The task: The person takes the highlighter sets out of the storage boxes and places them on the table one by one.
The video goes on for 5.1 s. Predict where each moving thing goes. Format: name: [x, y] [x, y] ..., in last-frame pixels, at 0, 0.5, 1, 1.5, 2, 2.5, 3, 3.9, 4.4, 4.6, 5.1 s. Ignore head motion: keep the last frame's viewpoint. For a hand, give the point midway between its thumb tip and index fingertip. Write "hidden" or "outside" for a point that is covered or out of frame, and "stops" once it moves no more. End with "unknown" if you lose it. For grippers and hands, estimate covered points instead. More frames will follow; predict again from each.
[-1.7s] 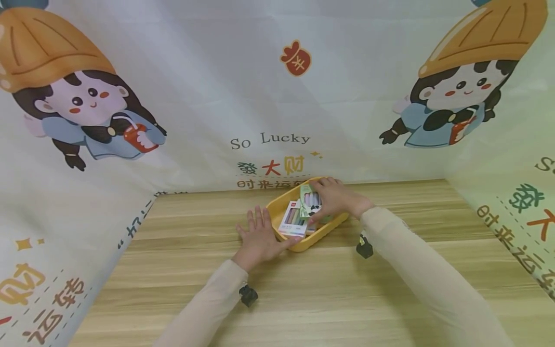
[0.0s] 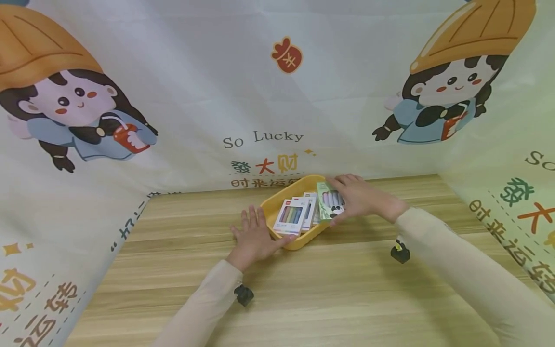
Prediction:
green panda highlighter set: [332, 200] [342, 206] [352, 213] [356, 221] [354, 233] [347, 244] [344, 253] [340, 261] [338, 269] [337, 273] [336, 280]
right hand: [318, 198] [326, 203] [336, 210] [340, 219] [337, 229] [331, 239] [328, 247] [324, 254] [322, 262] [321, 265] [318, 272]

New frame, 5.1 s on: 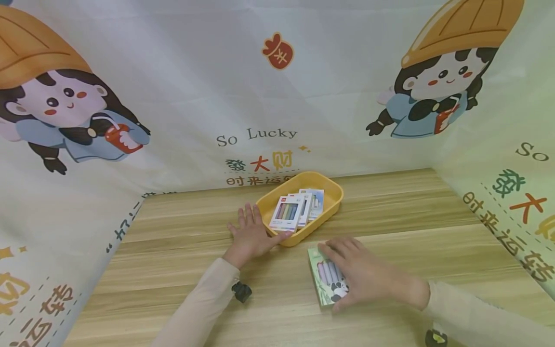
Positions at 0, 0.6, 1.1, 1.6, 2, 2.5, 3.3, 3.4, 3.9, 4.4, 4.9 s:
green panda highlighter set: [331, 276] [331, 282] [332, 284] stops
right hand: [314, 268] [314, 275] [314, 276] [314, 280] [314, 281] [314, 281] [314, 270] [314, 267] [312, 260] [310, 241] [305, 230]

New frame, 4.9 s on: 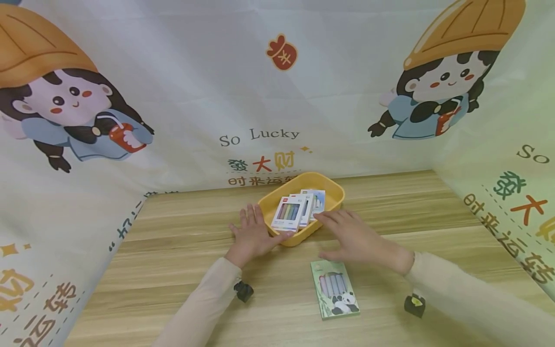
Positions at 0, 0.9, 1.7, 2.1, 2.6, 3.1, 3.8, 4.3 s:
right hand: [307, 230] [295, 207] [283, 204] [281, 203] [274, 206] [273, 211] stops

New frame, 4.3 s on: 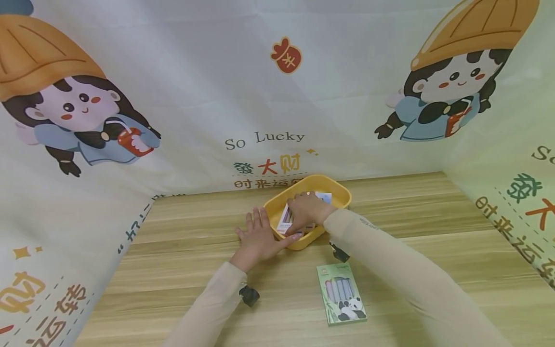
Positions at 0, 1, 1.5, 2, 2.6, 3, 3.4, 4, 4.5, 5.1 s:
white highlighter set: [295, 216] [295, 206] [296, 203] [299, 200] [304, 202] [314, 204] [324, 208] [334, 211] [345, 218] [359, 229]
right hand: [280, 216] [285, 210] [286, 206] [288, 200] [293, 202] [301, 204] [310, 206] [318, 208] [327, 214] [339, 225]

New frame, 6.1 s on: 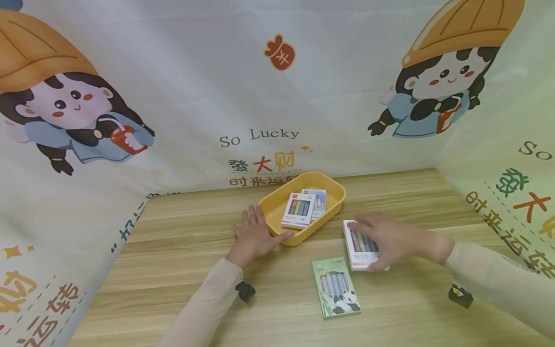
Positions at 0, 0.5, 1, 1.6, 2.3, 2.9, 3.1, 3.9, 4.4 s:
white highlighter set: [365, 245] [367, 261] [368, 270] [368, 276] stops
right hand: [344, 240] [347, 255] [349, 265] [349, 269] [349, 274] [348, 275] [348, 275] [344, 244] [326, 226]

